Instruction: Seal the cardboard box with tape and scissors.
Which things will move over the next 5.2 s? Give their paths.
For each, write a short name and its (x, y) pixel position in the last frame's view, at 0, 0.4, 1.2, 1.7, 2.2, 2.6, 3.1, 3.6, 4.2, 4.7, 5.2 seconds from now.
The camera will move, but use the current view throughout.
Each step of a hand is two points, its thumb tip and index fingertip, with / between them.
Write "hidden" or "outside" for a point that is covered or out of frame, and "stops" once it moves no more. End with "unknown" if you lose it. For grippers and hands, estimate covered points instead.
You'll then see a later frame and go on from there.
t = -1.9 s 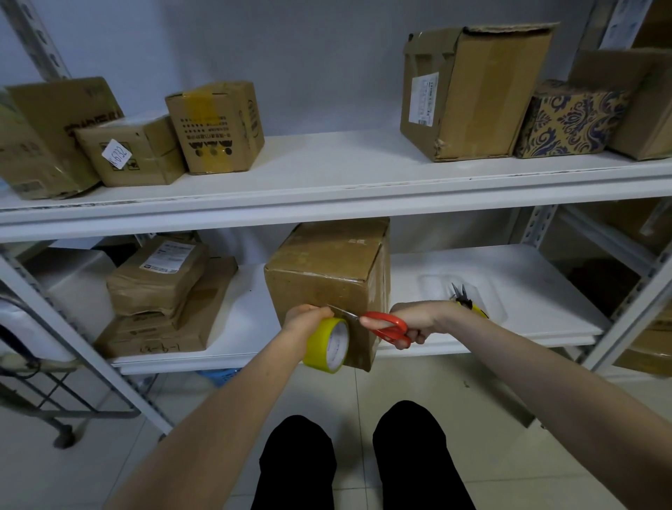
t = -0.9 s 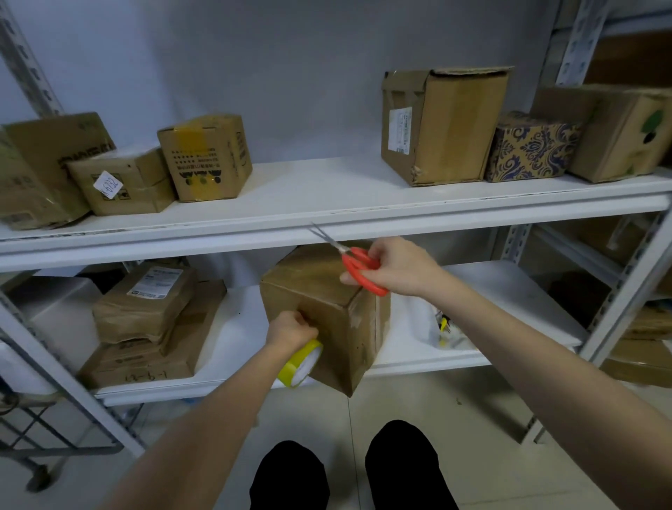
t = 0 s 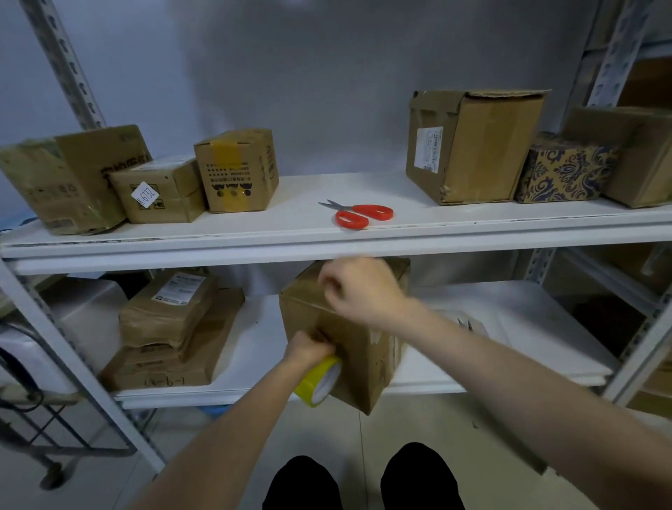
yellow tape roll: (318, 381) (307, 374) (309, 379) (317, 394) (313, 391) (314, 391) (312, 393) (317, 393) (296, 397) (304, 372) (242, 413)
red-handled scissors: (356, 212) (356, 212) (356, 212) (356, 212) (356, 212) (348, 216) (391, 359) (360, 363) (371, 375) (323, 235) (264, 358)
left hand: (334, 347)/(329, 350) (327, 348)/(323, 346) (326, 356)/(325, 354) (333, 357)/(331, 364) (321, 359)/(325, 357) (325, 357)/(325, 358) (327, 356)/(325, 356) (324, 359)/(326, 360) (322, 364)/(311, 356) (323, 335)/(320, 327) (251, 368)/(243, 367)
right hand: (328, 282)/(323, 279) (340, 347)/(333, 305) (327, 328)/(331, 297) (331, 332)/(333, 299) (322, 261)/(324, 259) (340, 218)/(366, 216) (370, 364)/(405, 383) (338, 362)/(372, 376) (356, 388)/(383, 390) (318, 243)/(340, 223) (236, 357)/(260, 368)

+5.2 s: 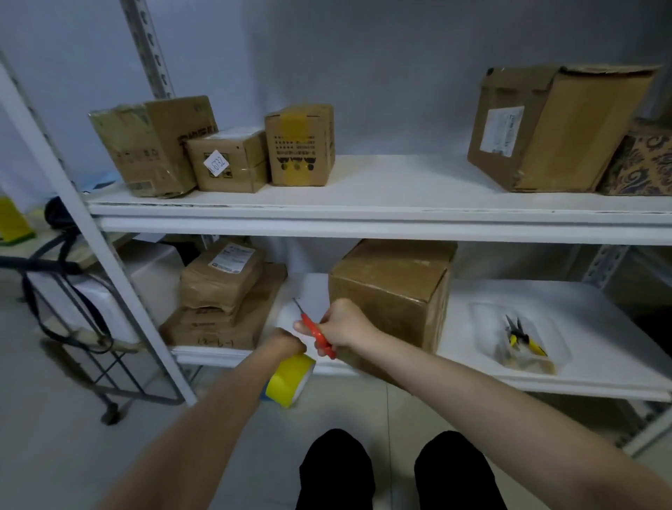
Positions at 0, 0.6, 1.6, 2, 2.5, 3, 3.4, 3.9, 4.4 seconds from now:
yellow tape roll: (290, 380) (266, 369) (276, 323) (283, 323) (278, 323) (280, 317) (275, 332) stops
red-handled scissors: (314, 330) (321, 343) stops
left hand: (300, 339)/(291, 337) (273, 342)/(274, 343) (285, 320)/(268, 313) (289, 323)/(275, 314) (282, 323)/(274, 318) (285, 322)/(273, 308) (324, 302)/(323, 275) (351, 310)/(369, 267) (377, 312)/(370, 271)
right hand: (293, 325)/(314, 339) (288, 328)/(287, 333) (290, 315)/(292, 320) (307, 311)/(304, 316) (300, 316)/(298, 317) (303, 337)/(295, 334) (357, 320)/(346, 313) (385, 331)/(394, 295) (396, 306)/(401, 282)

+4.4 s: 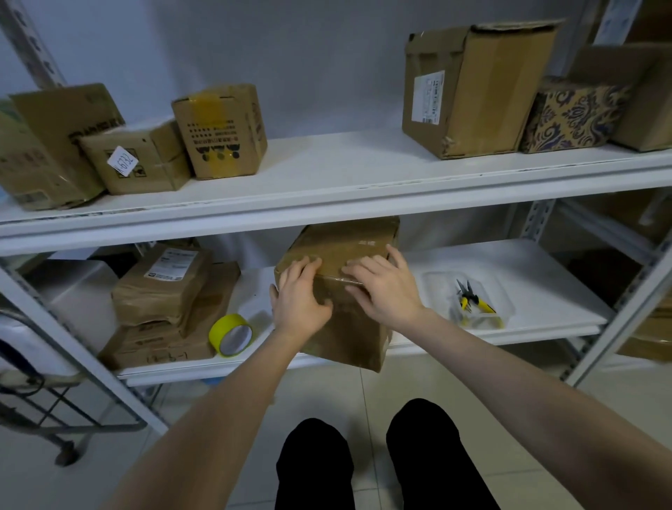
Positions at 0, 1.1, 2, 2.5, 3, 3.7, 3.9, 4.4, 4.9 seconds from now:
taped brown cardboard box: (340, 288) (356, 296) (371, 304) (384, 284) (352, 299) (356, 305) (372, 315) (376, 290) (375, 312)
left hand: (329, 298)/(317, 257) (304, 271)/(302, 286) (371, 296)/(372, 282) (328, 275)/(325, 282) (412, 287)/(426, 274) (417, 285)/(402, 255) (412, 318)/(412, 295) (321, 308)/(310, 306) (320, 344)/(304, 322)
right hand: (347, 289)/(349, 264) (409, 257)/(404, 263) (450, 280)/(434, 296) (437, 290)/(438, 282) (420, 264)/(403, 280) (433, 317)/(423, 327) (446, 290)/(430, 314) (429, 327)/(436, 295) (456, 322)/(444, 309)

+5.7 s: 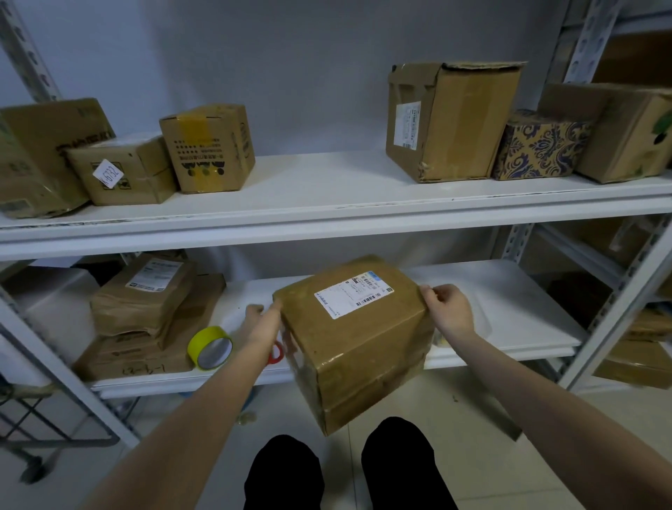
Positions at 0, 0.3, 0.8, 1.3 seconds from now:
taped brown cardboard box: (353, 336) (353, 342) (348, 326) (348, 307)
left hand: (275, 300)/(264, 310) (301, 303)/(299, 308) (305, 307)/(299, 314) (313, 290)/(301, 283)
right hand: (423, 282)/(431, 290) (430, 288)/(439, 314) (385, 308)/(393, 306) (375, 294)/(382, 279)

